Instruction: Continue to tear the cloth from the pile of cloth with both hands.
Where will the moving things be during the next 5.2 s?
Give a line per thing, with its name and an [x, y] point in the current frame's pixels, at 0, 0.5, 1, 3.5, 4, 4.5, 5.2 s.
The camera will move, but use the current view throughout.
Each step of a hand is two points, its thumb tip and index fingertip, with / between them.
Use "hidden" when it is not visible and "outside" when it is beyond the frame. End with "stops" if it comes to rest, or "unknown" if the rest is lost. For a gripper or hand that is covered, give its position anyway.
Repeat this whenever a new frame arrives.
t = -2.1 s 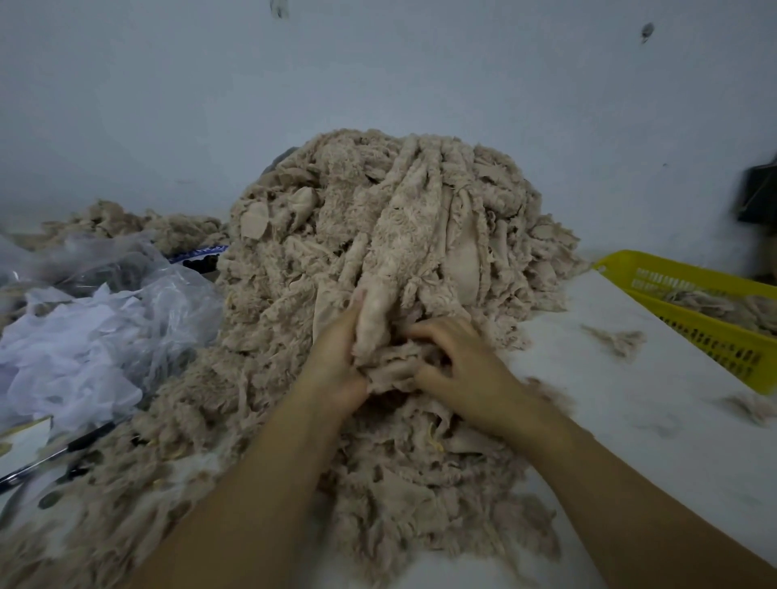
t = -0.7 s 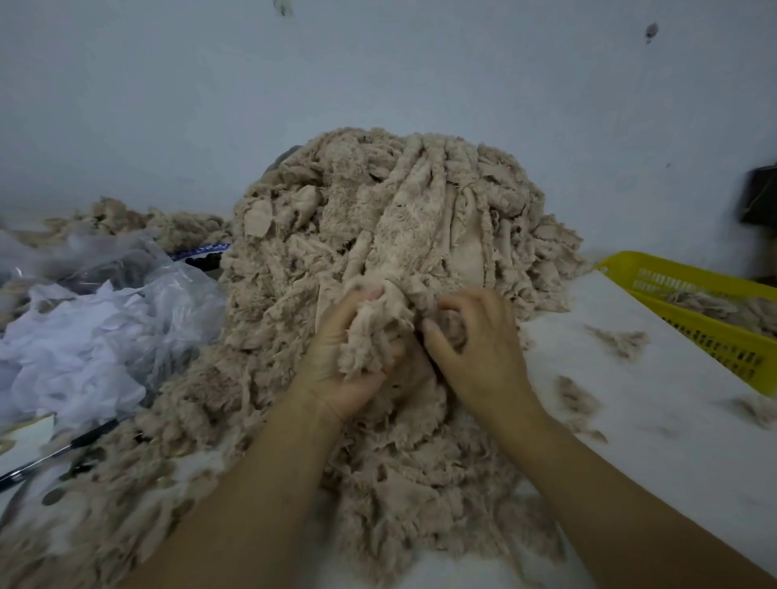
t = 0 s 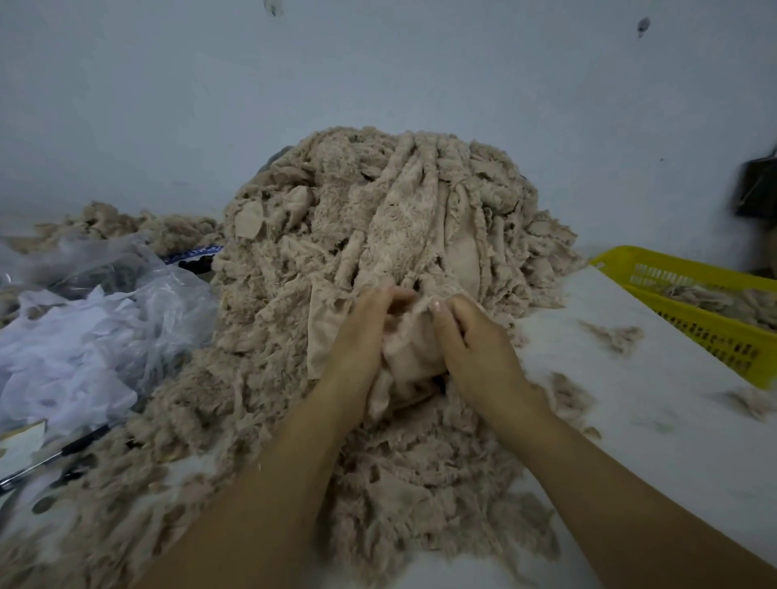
long beige plush cloth: [403, 291] [391, 291] [387, 294] [380, 289] [400, 291] [408, 274] [402, 282]
left hand: [397, 286]/[420, 297] [362, 269]/[396, 282] [394, 289]/[420, 299] [332, 291]/[344, 310] [349, 277]/[402, 289] [367, 285]/[426, 297] [392, 319]/[397, 326]
right hand: [434, 302]/[448, 337] [468, 305]/[482, 347] [409, 325]/[402, 306] [438, 299]/[437, 313] [419, 313]/[435, 340] [478, 282]/[465, 280] [436, 326]/[440, 346]

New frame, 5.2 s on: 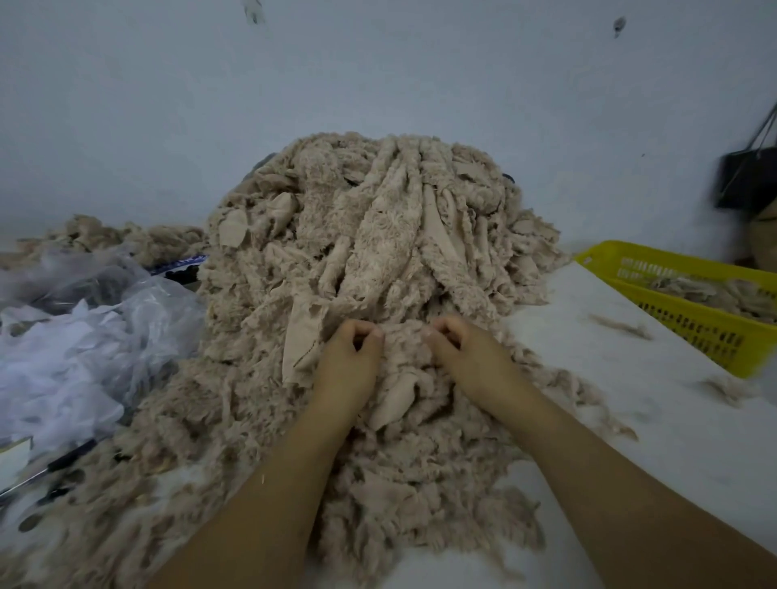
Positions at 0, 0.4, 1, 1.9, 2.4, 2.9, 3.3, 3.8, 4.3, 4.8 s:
long beige plush cloth: [386, 285] [385, 284] [383, 286] [387, 282] [385, 279] [379, 283] [385, 279] [384, 274] [382, 265] [382, 261]
left hand: [378, 323]/[384, 329] [434, 345]/[434, 343] [350, 299]/[373, 293] [437, 318]/[441, 310] [391, 306]/[408, 325] [340, 288]/[368, 314] [357, 271]/[377, 313] [348, 283]/[380, 306] [294, 288]/[325, 281] [402, 307]/[413, 296]
right hand: [421, 327]/[425, 347] [441, 295]/[436, 316] [434, 322]/[438, 351] [436, 307]/[430, 343] [407, 307]/[403, 347] [427, 316]/[442, 352] [443, 326]/[442, 350] [422, 323]/[419, 347] [447, 304]/[431, 335] [414, 303]/[419, 298]

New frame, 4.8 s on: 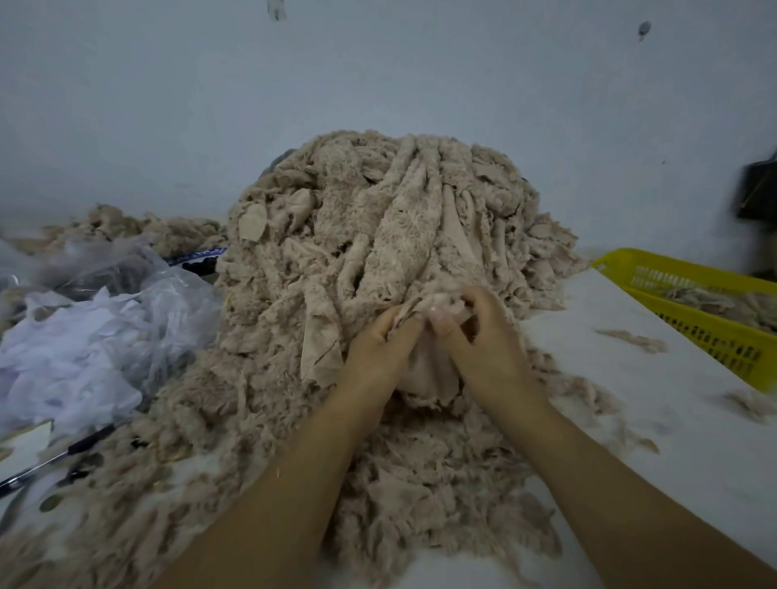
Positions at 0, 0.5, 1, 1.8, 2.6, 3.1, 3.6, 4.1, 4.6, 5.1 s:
long beige plush cloth: [403, 261] [405, 252] [405, 252] [410, 272] [416, 283] [401, 286] [408, 289] [436, 279] [424, 288] [408, 292]
flat beige cloth piece: [431, 352] [423, 335] [420, 352] [659, 343] stops
left hand: [420, 308]/[432, 297] [352, 290]/[384, 299] [415, 308]/[433, 317] [441, 337]/[438, 340] [410, 320]/[423, 341] [400, 325]/[399, 337] [412, 330]/[407, 339] [435, 317]/[437, 337] [408, 309]/[426, 331] [388, 309]/[424, 323]
right hand: [434, 305]/[437, 300] [487, 286]/[477, 315] [413, 327]/[419, 329] [435, 302]/[410, 329] [428, 315]/[411, 332] [360, 401]/[394, 426] [408, 323]/[421, 292] [508, 308]/[501, 315] [445, 304]/[421, 326] [399, 338]/[412, 370]

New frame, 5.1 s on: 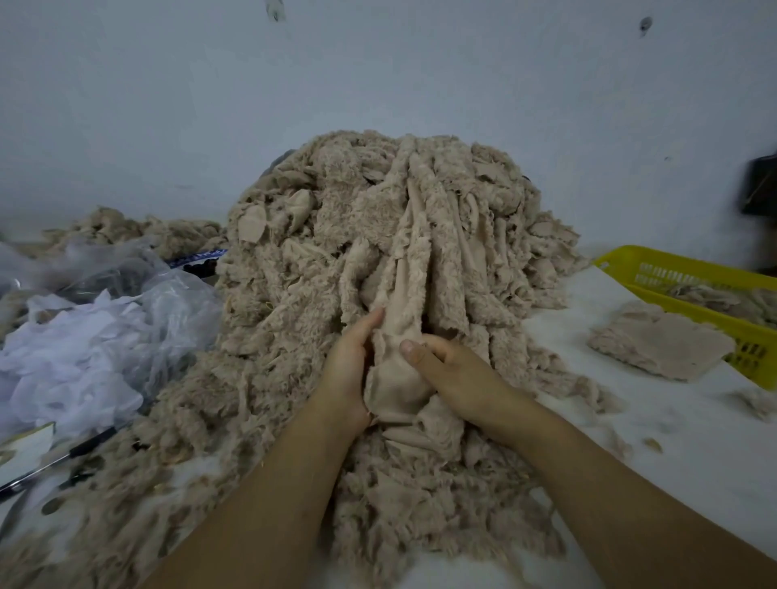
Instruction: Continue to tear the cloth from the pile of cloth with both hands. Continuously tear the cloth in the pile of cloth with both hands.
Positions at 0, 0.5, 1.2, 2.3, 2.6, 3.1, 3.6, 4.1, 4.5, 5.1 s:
long beige plush cloth: [407, 291] [409, 291] [397, 290] [453, 291] [450, 292] [406, 291] [396, 293] [405, 293] [370, 285] [401, 284]
left hand: [387, 309]/[424, 322] [404, 319]/[414, 322] [375, 304]/[382, 321] [438, 345]/[419, 376] [418, 335]/[407, 366] [403, 312]/[422, 322] [371, 313]/[400, 315] [403, 312]/[383, 344] [325, 297]/[331, 319] [401, 315]/[417, 327]
right hand: [398, 337]/[412, 369] [384, 367]/[414, 395] [391, 340]/[382, 380] [454, 305]/[437, 319] [483, 294]/[462, 301] [382, 352]/[397, 394] [402, 340]/[402, 373] [423, 327]/[419, 369] [385, 361]/[419, 393] [390, 366]/[424, 393]

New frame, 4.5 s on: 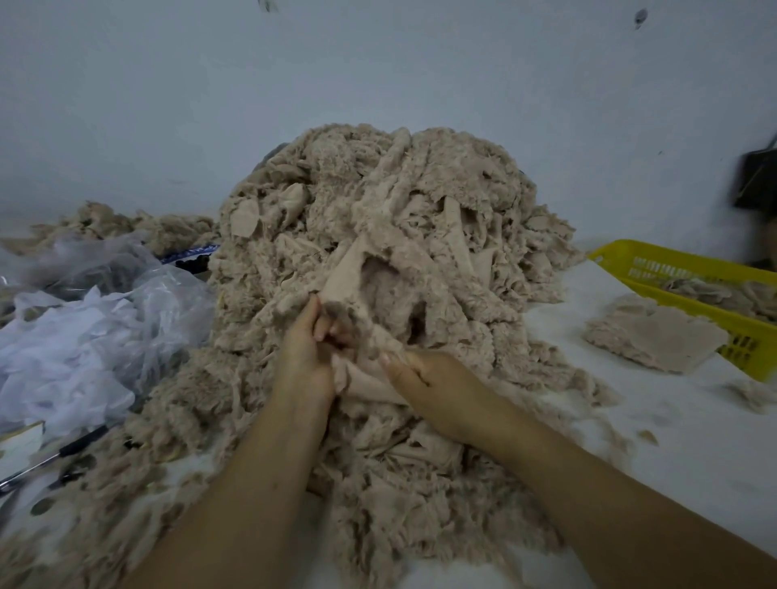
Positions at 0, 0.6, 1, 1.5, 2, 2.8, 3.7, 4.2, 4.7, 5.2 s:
long beige plush cloth: [364, 279] [396, 278] [402, 287] [430, 289] [403, 287] [416, 277] [393, 276] [385, 277] [387, 270] [387, 277]
left hand: [319, 292]/[326, 314] [396, 309]/[413, 321] [361, 289]/[407, 309] [427, 335]/[433, 341] [331, 298]/[356, 288] [430, 328]/[424, 363] [328, 301]/[343, 311] [366, 311]/[368, 321] [360, 304]/[374, 285] [362, 301]/[379, 285]
right hand: [380, 355]/[415, 388] [385, 361]/[419, 387] [421, 305]/[421, 348] [488, 290]/[462, 308] [419, 343]/[431, 364] [442, 313]/[428, 320] [448, 301]/[450, 331] [395, 329]/[392, 327] [404, 345]/[418, 345] [404, 333]/[415, 338]

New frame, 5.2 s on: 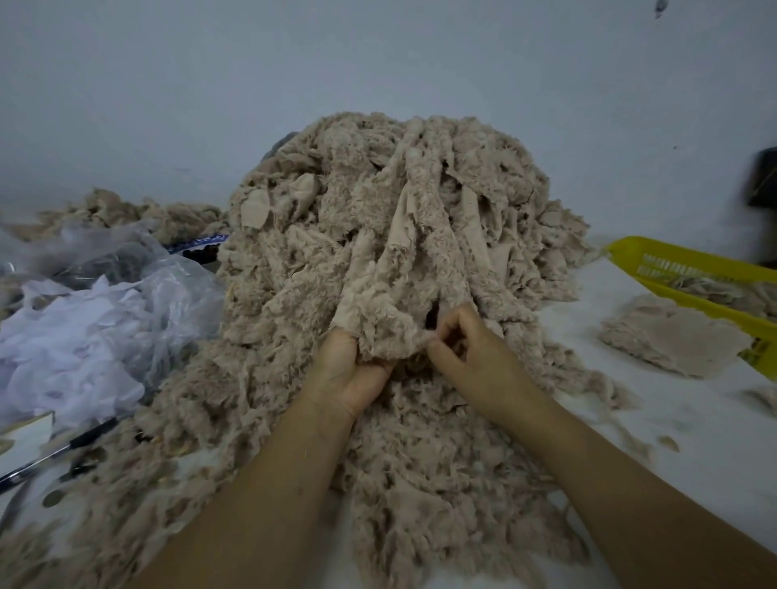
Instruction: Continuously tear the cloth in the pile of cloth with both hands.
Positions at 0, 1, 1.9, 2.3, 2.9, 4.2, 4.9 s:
long beige plush cloth: [403, 273] [437, 267] [463, 277] [463, 278] [420, 276] [430, 277] [440, 279]
left hand: [377, 298]/[394, 281] [430, 329]/[452, 339] [487, 377]/[451, 392] [445, 300]/[478, 352] [406, 295]/[428, 314] [438, 310]/[456, 329] [345, 282]/[360, 302]
right hand: [420, 332]/[432, 338] [452, 324]/[453, 315] [460, 309]/[457, 326] [462, 289]/[445, 327] [426, 314]/[418, 366] [439, 311]/[436, 334] [477, 315]/[495, 332]

